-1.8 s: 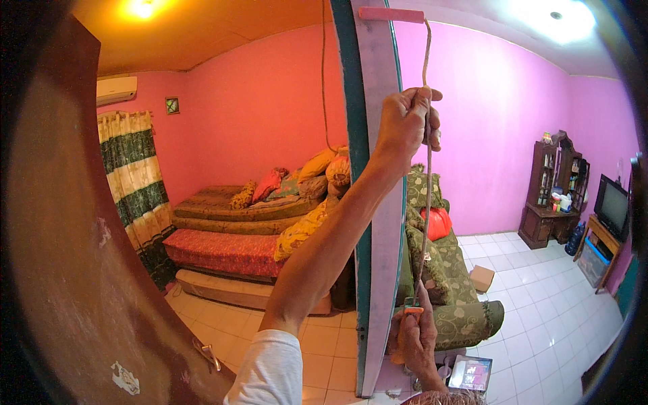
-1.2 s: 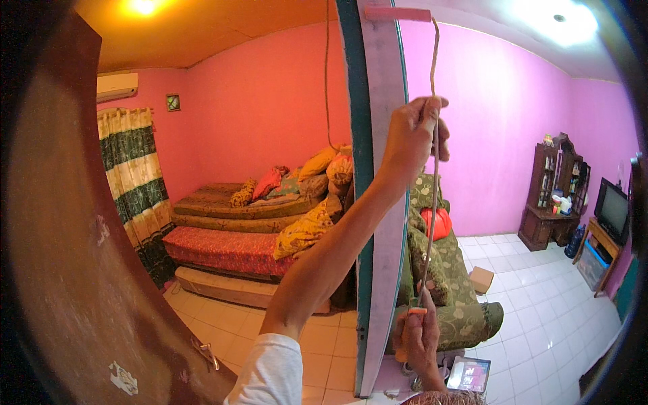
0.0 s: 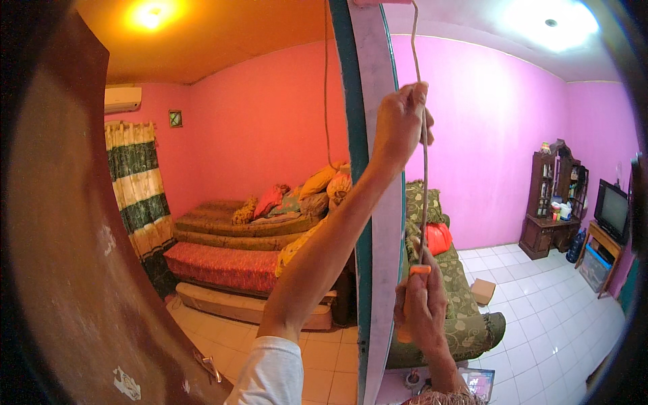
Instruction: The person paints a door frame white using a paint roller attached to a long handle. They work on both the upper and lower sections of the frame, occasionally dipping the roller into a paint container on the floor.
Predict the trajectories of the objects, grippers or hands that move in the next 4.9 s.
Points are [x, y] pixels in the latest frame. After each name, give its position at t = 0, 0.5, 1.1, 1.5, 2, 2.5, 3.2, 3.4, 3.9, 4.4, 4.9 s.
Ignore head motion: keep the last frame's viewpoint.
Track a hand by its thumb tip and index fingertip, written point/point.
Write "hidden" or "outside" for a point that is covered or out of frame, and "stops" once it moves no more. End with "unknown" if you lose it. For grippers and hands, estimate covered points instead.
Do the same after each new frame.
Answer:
long-handled pink paint roller: [425, 152] [426, 153] [430, 168] [421, 107] [419, 161] [412, 137] [404, 247] [406, 251] [402, 262] [403, 287] [401, 282]
left hand: [424, 85]/[427, 91] [426, 84]/[430, 95] [430, 102]/[431, 114] [413, 47]/[418, 63] [420, 99]/[424, 120] [406, 75]/[414, 97] [410, 228]/[412, 211] [411, 230]/[412, 213] [407, 244]/[410, 227] [406, 278]/[408, 260] [403, 273]/[406, 257]
right hand: [414, 276]/[417, 248] [415, 275]/[417, 248] [423, 273]/[422, 246] [425, 219]/[420, 194] [415, 277]/[414, 248] [408, 257]/[407, 227] [388, 353]/[391, 331] [387, 356]/[392, 333] [381, 359]/[391, 336] [379, 376]/[388, 356] [378, 370]/[393, 347]

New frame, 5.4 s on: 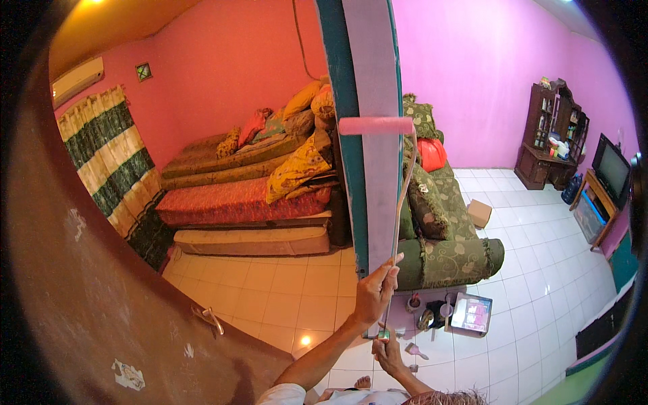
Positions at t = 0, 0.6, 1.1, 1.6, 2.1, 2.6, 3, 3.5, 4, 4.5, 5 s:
long-handled pink paint roller: [393, 267] [399, 225] [393, 268] [390, 300] [395, 279] [393, 305] [388, 328] [393, 311] [387, 336] [384, 347] [397, 364]
left hand: [397, 270]/[399, 253] [401, 227]/[403, 210] [396, 274]/[396, 263] [390, 304]/[391, 296] [395, 287]/[395, 277] [392, 307]/[394, 301] [386, 332]/[387, 326] [391, 315]/[391, 307] [386, 340]/[386, 335] [383, 350]/[384, 348] [393, 364]/[394, 361]
right hand: [375, 340]/[381, 324] [374, 318]/[379, 302] [372, 348]/[377, 338] [370, 365]/[375, 356] [368, 355]/[374, 340] [371, 370]/[377, 359] [367, 387]/[377, 378] [368, 370]/[376, 360] [367, 394]/[375, 387] outside/[373, 402] outside

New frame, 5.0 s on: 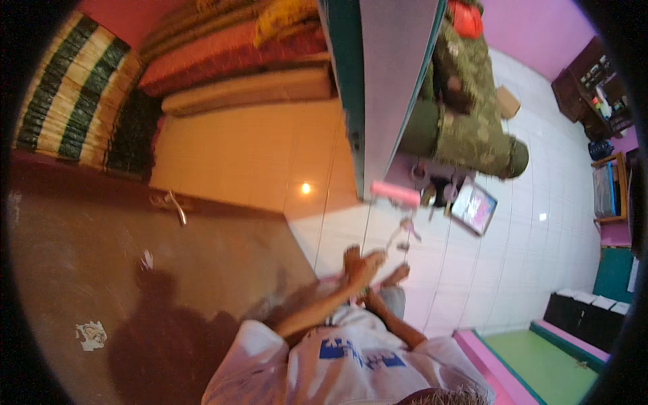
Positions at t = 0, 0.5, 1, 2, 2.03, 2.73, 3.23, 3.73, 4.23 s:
long-handled pink paint roller: [386, 250] [428, 52] hidden hidden hidden hidden hidden hidden hidden
left hand: [379, 255]/[382, 251] [452, 130]/[490, 117] unknown
right hand: [354, 296]/[358, 291] [386, 234]/[382, 220] unknown

